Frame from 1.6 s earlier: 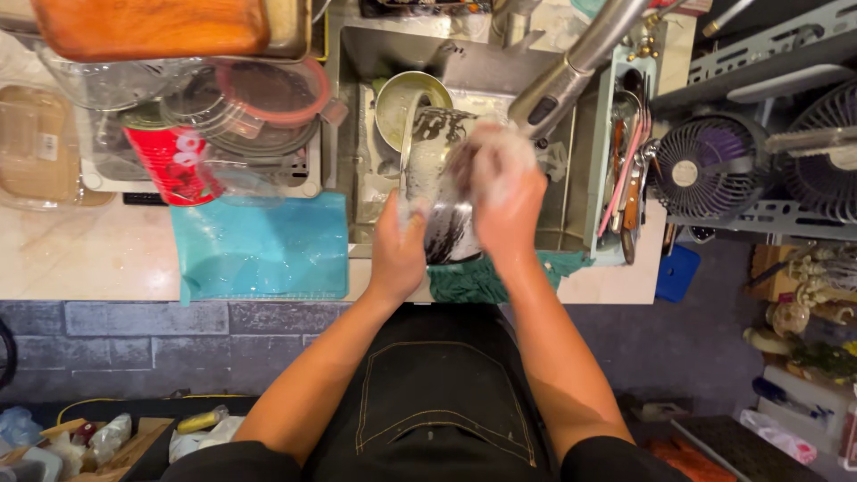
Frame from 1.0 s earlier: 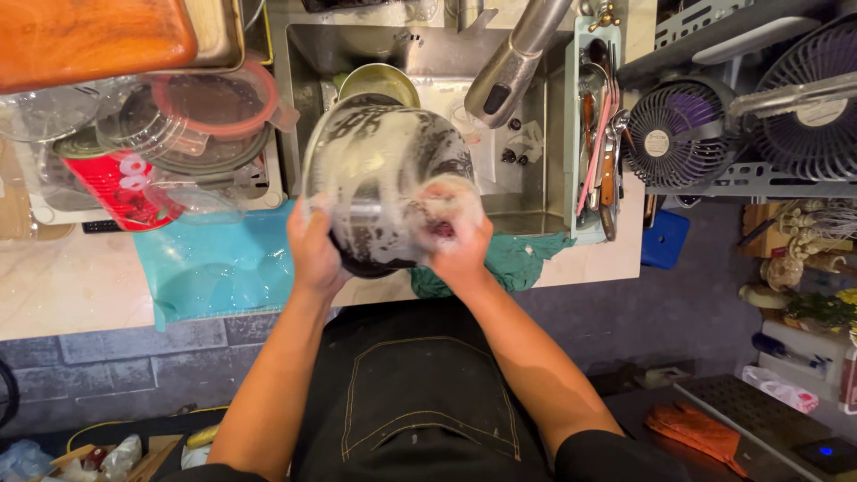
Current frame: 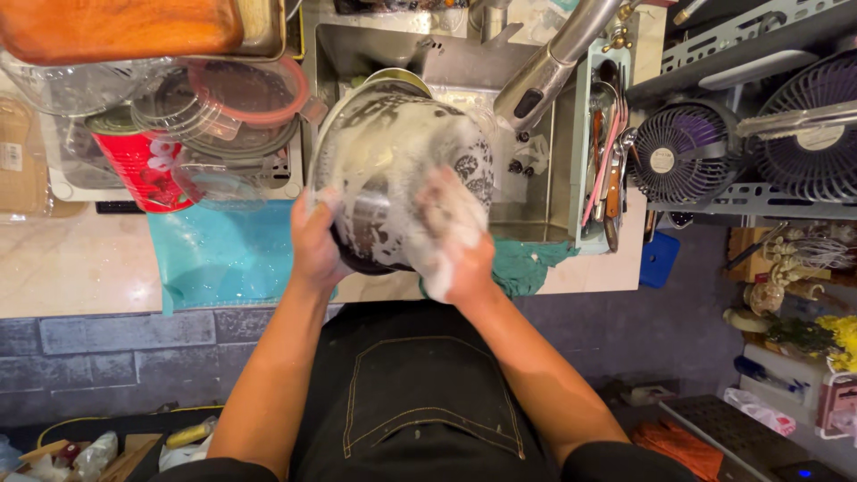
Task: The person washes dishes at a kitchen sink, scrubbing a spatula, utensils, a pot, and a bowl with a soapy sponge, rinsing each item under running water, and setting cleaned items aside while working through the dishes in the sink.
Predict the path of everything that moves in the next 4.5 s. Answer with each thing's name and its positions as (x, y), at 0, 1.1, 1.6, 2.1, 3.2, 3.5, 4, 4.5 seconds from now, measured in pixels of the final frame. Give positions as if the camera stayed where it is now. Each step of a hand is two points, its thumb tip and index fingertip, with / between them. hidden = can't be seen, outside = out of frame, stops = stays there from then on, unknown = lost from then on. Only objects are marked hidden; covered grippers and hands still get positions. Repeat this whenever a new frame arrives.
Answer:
stainless steel pot: (399, 177) (423, 182) (418, 185) (410, 212) (433, 142) (443, 144) (446, 166) (483, 128)
dark red soapy sponge: (445, 214) (469, 160) (427, 215) (455, 145) (463, 201) (433, 226) (510, 158) (478, 203)
left hand: (335, 196)/(351, 172) (394, 234)/(390, 217) (376, 256)/(372, 245) (356, 259)/(352, 251) (373, 170)/(370, 152) (390, 175)/(391, 175) (373, 197)/(383, 180) (435, 153)/(427, 158)
right hand: (436, 209)/(432, 174) (448, 178)/(446, 156) (409, 205)/(408, 201) (444, 136)/(431, 136) (441, 204)/(434, 186) (414, 247)/(404, 217) (507, 123)/(490, 111) (474, 174)/(468, 184)

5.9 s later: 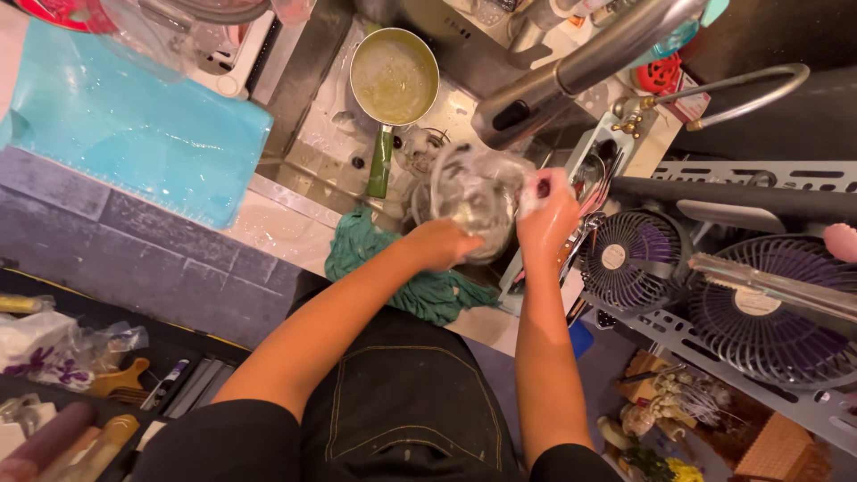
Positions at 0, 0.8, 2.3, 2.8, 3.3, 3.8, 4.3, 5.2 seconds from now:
dark red soapy sponge: (540, 190) (473, 205) (502, 209) (450, 202) (446, 196) (469, 192) (452, 212) (502, 209)
clear round plastic lid: (471, 187) (450, 199) (434, 195) (445, 195) (441, 184) (466, 190) (439, 188) (508, 222)
left hand: (462, 248)/(468, 245) (445, 190)/(461, 163) (400, 169)/(436, 152) (427, 172)/(455, 153) (408, 165)/(453, 152) (457, 204)/(467, 156) (430, 192)/(442, 139) (487, 227)/(482, 217)
right hand: (529, 175)/(537, 179) (461, 189)/(475, 192) (511, 198)/(508, 190) (440, 193)/(446, 182) (430, 223)/(431, 199) (460, 204)/(465, 180) (473, 198)/(462, 209) (550, 199)/(517, 204)

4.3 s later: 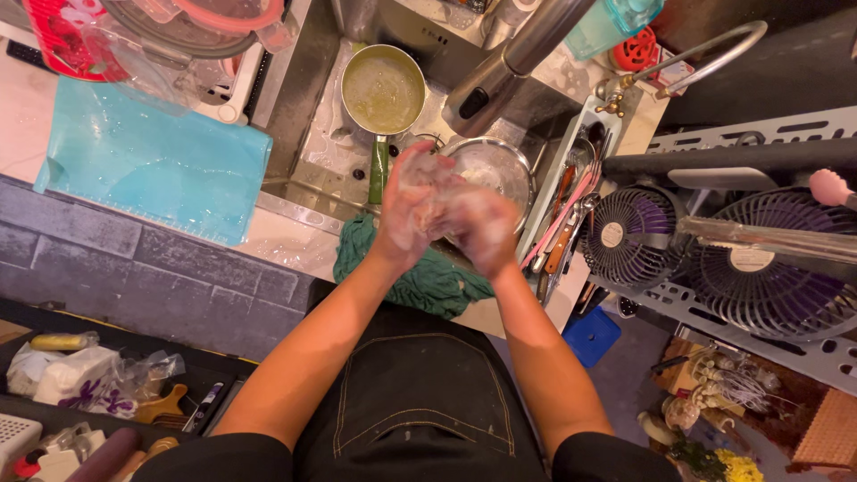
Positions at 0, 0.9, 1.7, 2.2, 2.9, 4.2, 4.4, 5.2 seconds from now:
dark red soapy sponge: (446, 208) (493, 199) (534, 239) (525, 260) (476, 195) (451, 226) (446, 234) (470, 213)
clear round plastic lid: (428, 185) (502, 212) hidden hidden (476, 188) (446, 219) (434, 218) (417, 207)
left hand: (420, 189)/(428, 139) (483, 220)/(479, 211) (477, 216)/(491, 196) (476, 183)/(483, 167) (465, 192)/(472, 161) (421, 189)/(458, 177) (426, 198)/(450, 173) (411, 207)/(413, 157)
right hand: (463, 191)/(456, 203) (538, 183)/(507, 193) (568, 213)/(545, 220) (551, 230)/(537, 227) (495, 189)/(481, 181) (434, 223)/(432, 213) (427, 227)/(426, 209) (465, 218)/(473, 184)

